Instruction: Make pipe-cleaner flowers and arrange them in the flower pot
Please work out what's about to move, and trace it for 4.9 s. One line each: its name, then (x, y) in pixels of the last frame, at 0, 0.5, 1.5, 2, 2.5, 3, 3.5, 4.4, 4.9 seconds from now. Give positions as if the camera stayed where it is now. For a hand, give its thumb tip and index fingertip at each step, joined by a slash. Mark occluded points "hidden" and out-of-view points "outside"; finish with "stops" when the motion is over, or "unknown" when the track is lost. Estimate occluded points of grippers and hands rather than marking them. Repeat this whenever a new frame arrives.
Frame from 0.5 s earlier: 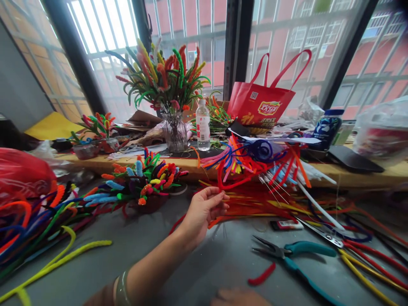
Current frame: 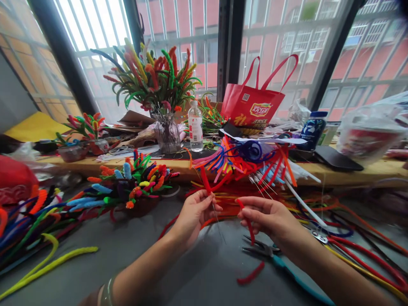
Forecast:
red pipe-cleaner flower on wire stem: (210, 189) (223, 193) (234, 204) (238, 201) (223, 211) (217, 208) (220, 209) (236, 235) (237, 233)
short red pipe-cleaner piece: (247, 221) (248, 212) (254, 214) (251, 223) (246, 233) (239, 225) (240, 228) (230, 268) (236, 270)
left hand: (218, 196)/(213, 196) (229, 204)/(230, 202) (241, 221)/(240, 226) (242, 221)/(236, 221) (238, 218)/(243, 224) (232, 213)/(239, 214) (235, 215)/(238, 219) (239, 240)/(238, 230) (231, 235)/(231, 238)
right hand: (240, 208)/(237, 201) (239, 213)/(234, 206) (233, 211)/(238, 215) (235, 212)/(232, 214) (229, 221)/(231, 238) (236, 227)/(236, 235) (235, 224)/(237, 245) (244, 233)/(248, 254) (244, 234)/(247, 250)

